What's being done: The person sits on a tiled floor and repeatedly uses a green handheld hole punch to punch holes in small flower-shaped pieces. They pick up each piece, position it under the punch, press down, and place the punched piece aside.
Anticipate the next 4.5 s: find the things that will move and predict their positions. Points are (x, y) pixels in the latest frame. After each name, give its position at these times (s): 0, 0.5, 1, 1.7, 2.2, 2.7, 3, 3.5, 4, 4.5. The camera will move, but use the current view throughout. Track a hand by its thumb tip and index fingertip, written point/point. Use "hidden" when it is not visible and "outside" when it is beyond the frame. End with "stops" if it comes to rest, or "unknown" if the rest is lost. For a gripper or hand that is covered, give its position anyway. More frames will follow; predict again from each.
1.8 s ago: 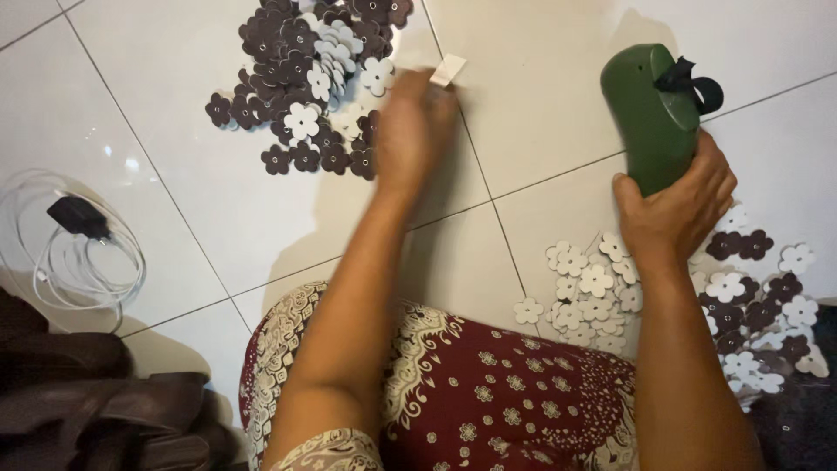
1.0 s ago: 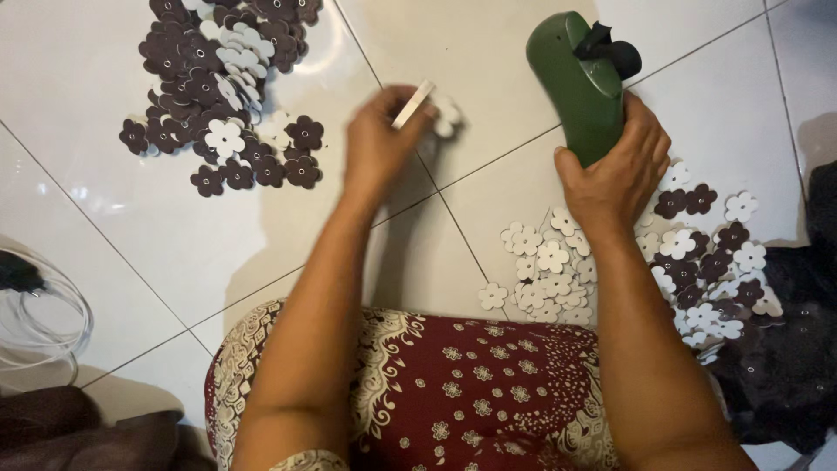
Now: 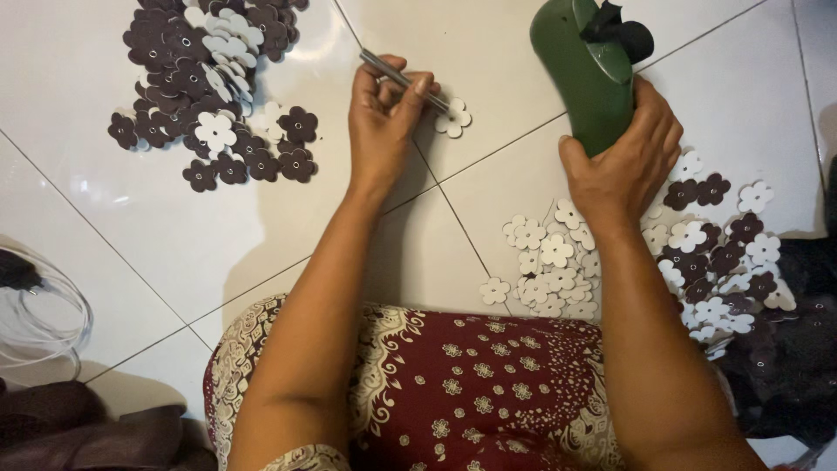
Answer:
green plastic shoe last with black strap: (585, 76) (584, 78) (585, 79) (585, 78) (639, 146) (534, 118) (598, 68) (595, 70) (590, 72) (597, 104)
metal punch rod: (403, 80) (412, 87) (415, 88) (449, 107) (468, 109) (429, 92) (405, 82) (443, 97) (501, 158) (338, 286)
white flower cutout: (454, 118) (454, 118) (454, 118) (454, 118) (454, 118) (454, 118) (454, 118) (461, 123) (529, 199) hidden
left hand: (425, 74)/(406, 50) (436, 83)/(417, 60) (440, 89)/(422, 64) (455, 121)/(456, 99) (465, 123)/(465, 103) (466, 120)/(462, 99) (426, 81)/(428, 61) (459, 118)/(442, 96) (530, 185)/(520, 167) (362, 280)/(366, 266)
right hand: (576, 147)/(635, 90) (576, 146)/(636, 90) (576, 148)/(637, 89) (571, 140)/(635, 83) (539, 213)/(612, 128) (534, 194)/(596, 115) (568, 151)/(655, 88) (571, 135)/(651, 68) (548, 136)/(641, 51) (449, 304)/(451, 238)

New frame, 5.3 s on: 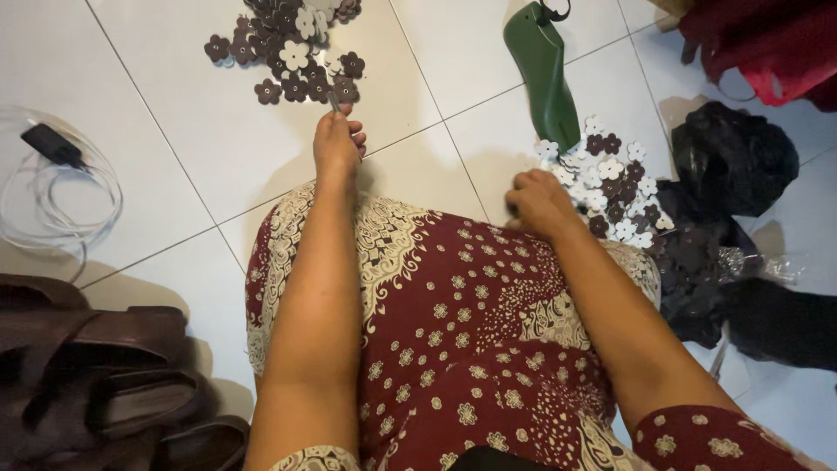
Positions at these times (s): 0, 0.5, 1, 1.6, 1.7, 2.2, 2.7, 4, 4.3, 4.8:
metal punch rod: (335, 105) (306, 111) (292, 68) (333, 58) (335, 59) (407, 83) (439, 102) (427, 84) stops
brown and white flower cutout: hidden hidden hidden hidden hidden (431, 70) (454, 86) stops
left hand: (338, 83)/(354, 75) (319, 68)/(306, 76) (298, 49)/(281, 26) (333, 68)/(304, 23) (337, 64)/(320, 37) (428, 83)/(419, 91) (444, 108)/(443, 96) (433, 77)/(427, 66) (433, 77)/(426, 65) (442, 89)/(437, 72)
right hand: (500, 226)/(504, 211) (460, 243)/(467, 233) (437, 224)/(449, 249) (437, 230)/(442, 243) (435, 231)/(438, 231) (406, 219)/(416, 222) (417, 220)/(424, 224) stops

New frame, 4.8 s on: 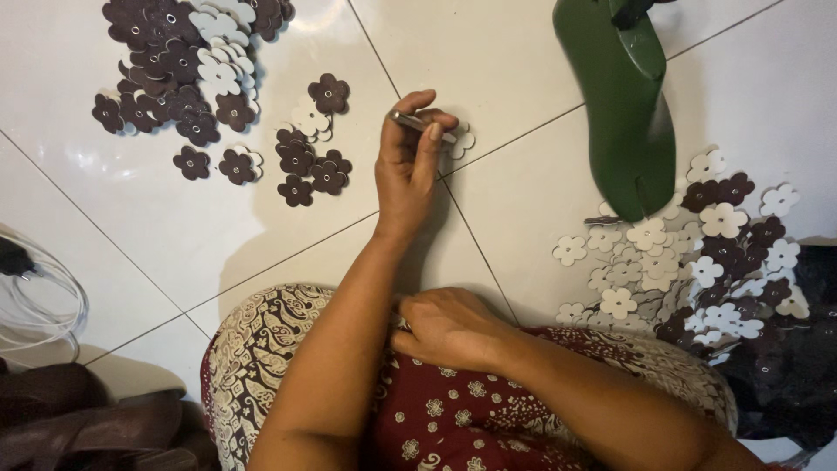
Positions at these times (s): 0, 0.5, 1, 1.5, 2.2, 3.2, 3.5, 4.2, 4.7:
green plastic shoe last with black strap: (619, 99) (619, 99) (611, 68) (544, 169) (585, 87) (659, 57) (633, 57) (620, 65) (614, 62)
metal punch rod: (421, 126) (455, 151) (466, 146) (452, 135) (434, 121) (470, 135) (328, 83) (420, 115) (388, 91)
brown and white flower cutout: (328, 93) (328, 93) (328, 93) (328, 93) (328, 93) (328, 93) (341, 92) (448, 114) (446, 118)
left hand: (438, 127)/(430, 96) (460, 150)/(472, 131) (465, 153)/(479, 128) (465, 156)/(469, 127) (447, 123)/(451, 99) (490, 155)/(477, 139) (342, 111)/(324, 74) (441, 121)/(424, 105) (397, 92)/(391, 78)
right hand: (402, 334)/(413, 319) (452, 281)/(461, 267) (572, 151)/(675, 71) (537, 243)/(577, 146) (555, 202)/(605, 126) (595, 148)/(623, 105) (583, 153)/(624, 95) (569, 155)/(614, 93) (564, 157)/(611, 93)

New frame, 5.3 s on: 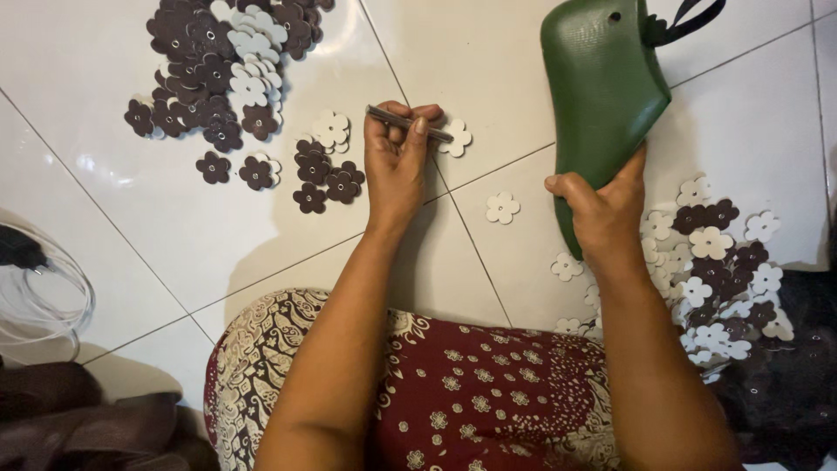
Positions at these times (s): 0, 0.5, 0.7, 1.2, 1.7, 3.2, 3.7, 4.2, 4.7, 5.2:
green plastic shoe last with black strap: (602, 98) (597, 103) (596, 104) (575, 103) (525, 149) (581, 101) stops
metal punch rod: (409, 124) (412, 127) (415, 128) (446, 134) hidden (482, 160) (319, 105) (424, 124) (390, 88) (412, 123)
brown and white flower cutout: (455, 137) (455, 137) (455, 137) hidden hidden (508, 192) (504, 204) stops
white flower cutout: (331, 128) (331, 128) (331, 128) (331, 128) (331, 128) (331, 128) (337, 123) (438, 132) (453, 139) (453, 139)
left hand: (420, 122)/(408, 111) (426, 126)/(413, 115) (430, 126)/(417, 114) (458, 141)/(455, 126) (458, 153)/(466, 123) (503, 190)/(495, 174) (354, 129)/(317, 111) (447, 131)/(431, 118) (408, 102)/(406, 78) (424, 116)/(411, 107)
right hand: (558, 179)/(605, 125) (556, 180)/(603, 124) (555, 181)/(602, 125) (544, 184)/(592, 128) (545, 225)/(585, 139) (570, 175)/(637, 106) (569, 173)/(635, 106) (567, 172)/(632, 105) (566, 173)/(634, 103) (565, 173)/(633, 111)

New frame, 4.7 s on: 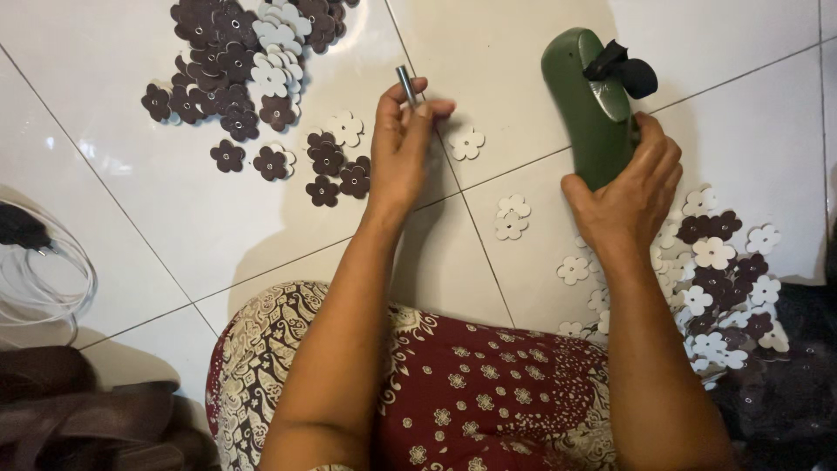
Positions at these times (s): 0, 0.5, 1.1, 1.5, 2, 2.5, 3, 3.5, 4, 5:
green plastic shoe last with black strap: (590, 109) (588, 108) (586, 108) (586, 108) (585, 108) (587, 105) (537, 146) (526, 151) (606, 104) (599, 104)
metal punch rod: (408, 88) (427, 123) (431, 124) (432, 125) (435, 129) (463, 141) (446, 129) (428, 118) (411, 106) (321, 99)
left hand: (425, 102)/(424, 78) (439, 117)/(427, 108) (445, 122)/(436, 114) (444, 122)/(435, 114) (451, 126)/(438, 119) (477, 142)/(467, 126) (476, 147)/(473, 122) (471, 150)/(473, 120) (427, 107)/(420, 91) (359, 136)/(319, 114)
right hand: (575, 180)/(645, 114) (574, 179)/(644, 121) (575, 183)/(645, 117) (576, 182)/(644, 118) (576, 183)/(643, 117) (573, 185)/(636, 122) (554, 229)/(596, 143) (545, 227)/(589, 150) (585, 179)/(657, 124) (583, 175)/(652, 121)

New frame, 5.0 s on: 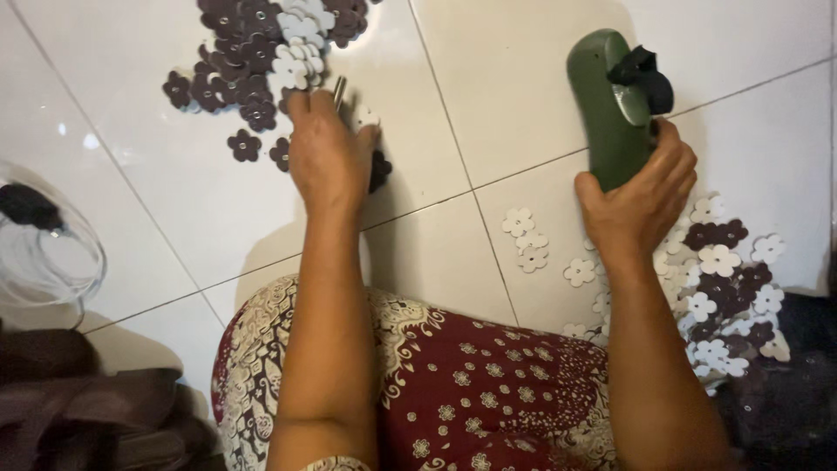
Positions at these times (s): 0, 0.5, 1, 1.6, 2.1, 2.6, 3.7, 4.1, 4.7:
green plastic shoe last with black strap: (612, 110) (608, 109) (606, 108) (605, 110) (605, 110) (606, 109) (560, 141) (623, 108) (618, 106)
metal punch rod: (339, 94) (451, 123) (427, 93) (450, 117) (452, 119) (492, 138) (459, 115) (447, 107) (401, 124)
white flower cutout: (366, 122) (467, 134) (487, 139) stops
left hand: (373, 133)/(335, 109) (478, 143)/(454, 129) (451, 110)/(436, 86) (462, 120)/(443, 104) (464, 121)/(449, 105) (492, 148)/(494, 125) (489, 148)/(492, 123) (459, 117)/(453, 93) (441, 161)/(436, 148)
right hand: (592, 179)/(664, 128) (594, 182)/(664, 128) (592, 183)/(663, 125) (592, 183)/(663, 128) (590, 183)/(665, 123) (589, 179)/(660, 126) (568, 222)/(619, 151) (597, 180)/(672, 127) (601, 180)/(670, 130)

